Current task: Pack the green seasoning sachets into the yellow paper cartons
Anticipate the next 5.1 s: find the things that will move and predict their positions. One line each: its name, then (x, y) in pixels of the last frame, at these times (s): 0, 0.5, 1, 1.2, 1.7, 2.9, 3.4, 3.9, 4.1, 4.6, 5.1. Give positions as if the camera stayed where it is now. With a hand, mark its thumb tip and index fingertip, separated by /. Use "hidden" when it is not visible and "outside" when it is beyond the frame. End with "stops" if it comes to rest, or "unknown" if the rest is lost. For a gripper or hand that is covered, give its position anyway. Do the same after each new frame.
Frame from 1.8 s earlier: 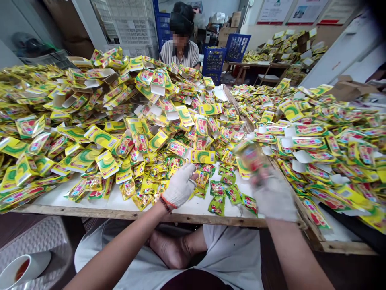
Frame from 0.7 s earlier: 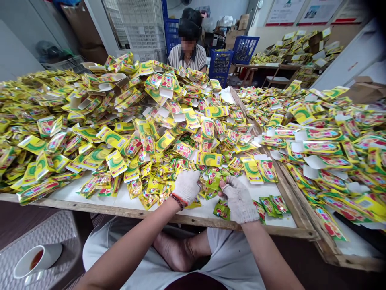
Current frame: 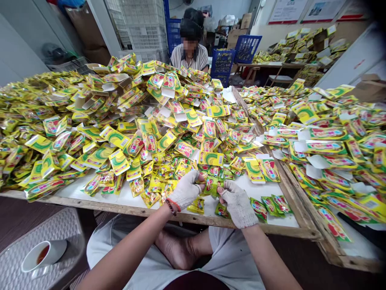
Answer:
yellow paper carton: (212, 160) (212, 160) (211, 167) (210, 172) (201, 191) (212, 197) (224, 185) hidden hidden hidden hidden
bunch of green and yellow sachets: (212, 187) (223, 184) (239, 183) (224, 187) (222, 190) hidden hidden hidden hidden hidden hidden
bunch of green and yellow sachets: hidden hidden hidden hidden hidden hidden hidden hidden (236, 167) (220, 190) (264, 192)
left hand: (203, 187)/(204, 182) (220, 183)/(220, 175) unknown
right hand: (218, 187)/(222, 192) (226, 182)/(223, 177) (241, 177)/(235, 180) (225, 181)/(221, 184) (225, 184)/(223, 182) (215, 205)/(210, 210) (240, 184)/(242, 189) (241, 162)/(240, 157) (238, 165)/(237, 158) (225, 185)/(228, 189) (264, 188)/(261, 184)

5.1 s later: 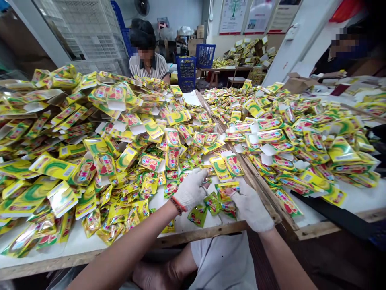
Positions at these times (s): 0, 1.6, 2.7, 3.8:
yellow paper carton: (221, 168) (192, 200) (193, 205) (197, 204)
bunch of green and yellow sachets: (228, 192) hidden (207, 204) hidden
left hand: (211, 186)/(211, 182) (188, 212)/(190, 191) (185, 213)/(191, 195) (190, 214)/(197, 194)

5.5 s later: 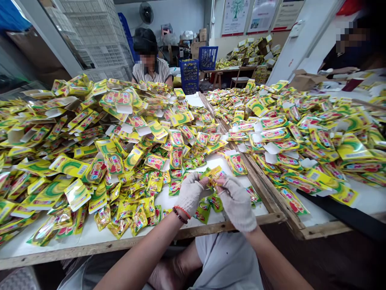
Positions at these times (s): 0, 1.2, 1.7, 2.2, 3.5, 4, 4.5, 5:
yellow paper carton: (236, 164) (221, 170) (227, 175) (211, 196) (202, 197) hidden hidden hidden
bunch of green and yellow sachets: (214, 176) hidden (256, 175) (224, 190) hidden hidden hidden hidden
bunch of green and yellow sachets: hidden hidden hidden hidden hidden hidden (183, 194) (192, 182)
left hand: (209, 178)/(203, 179) (220, 169)/(217, 172) (225, 184)/(221, 172) (205, 203)/(208, 185) (205, 203)/(201, 201) (154, 184)/(158, 180) (174, 184)/(172, 190) (181, 168)/(174, 163)

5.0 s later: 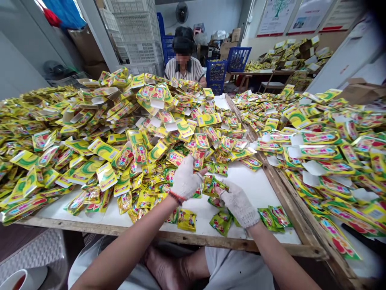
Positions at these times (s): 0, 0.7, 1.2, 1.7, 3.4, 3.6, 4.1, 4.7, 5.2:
yellow paper carton: (198, 160) (201, 186) (203, 202) (209, 204) hidden hidden hidden hidden hidden
bunch of green and yellow sachets: (214, 187) (232, 182) (222, 201) (221, 202) hidden hidden hidden hidden hidden
bunch of green and yellow sachets: hidden hidden hidden hidden hidden hidden (209, 175) (205, 193) (217, 178)
left hand: (205, 171)/(198, 164) (203, 199)/(194, 185) (199, 210)/(203, 194) (203, 214)/(208, 192) (185, 186)/(187, 183) (190, 187)/(189, 182) (187, 182)/(186, 178) (204, 195)/(199, 193) (201, 170)/(205, 158)
right hand: (214, 187)/(212, 187) (229, 179)/(229, 181) (223, 200)/(223, 203) (220, 201)/(216, 198) (236, 180)/(232, 178) (205, 178)/(201, 177) (208, 177)/(209, 182) (208, 191)/(209, 185) (216, 178)/(215, 176)

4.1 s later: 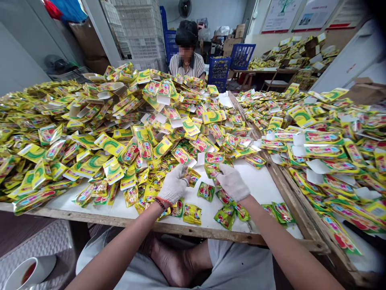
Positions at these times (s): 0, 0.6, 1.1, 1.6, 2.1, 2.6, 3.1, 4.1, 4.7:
yellow paper carton: (215, 158) (215, 158) (215, 158) (223, 178) (229, 185) (224, 197) (227, 201) (225, 196) hidden
bunch of green and yellow sachets: (213, 172) (210, 188) (222, 174) (252, 176) (247, 189) (234, 194) (234, 198) hidden hidden
left hand: (192, 178)/(191, 174) (210, 190)/(205, 188) (206, 166)/(210, 155) (213, 176)/(223, 171) (215, 193)/(220, 177) (214, 208)/(215, 191) (215, 209)/(217, 192) (224, 206)/(220, 198) (183, 179)/(180, 177)
right hand: (213, 173)/(214, 178) (214, 186)/(214, 181) (221, 174)/(220, 172) (255, 175)/(252, 180) (247, 190)/(244, 187) (234, 194)/(234, 196) (235, 197)/(232, 200) (227, 203)/(227, 208) (221, 181)/(221, 181)

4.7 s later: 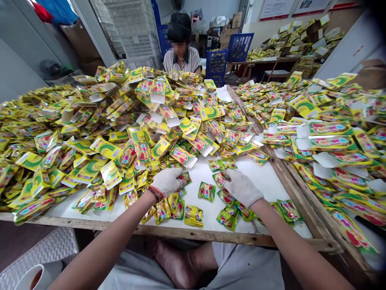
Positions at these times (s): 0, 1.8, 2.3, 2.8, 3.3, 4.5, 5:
yellow paper carton: hidden (196, 164) (196, 164) (206, 167) (209, 182) (213, 194) (218, 196)
bunch of green and yellow sachets: (221, 179) (206, 194) (214, 189) (233, 177) (227, 183) (229, 193) (231, 191)
left hand: (183, 180)/(180, 178) (202, 187)/(202, 190) (208, 184)/(210, 182) (201, 172)/(209, 162) (217, 195)/(210, 172) (203, 201)/(211, 185) (207, 203)/(213, 184)
right hand: (223, 180)/(223, 180) (209, 195)/(209, 193) (216, 187)/(215, 180) (234, 174)/(231, 172) (225, 180)/(220, 177) (229, 191)/(226, 191) (230, 189)/(227, 186)

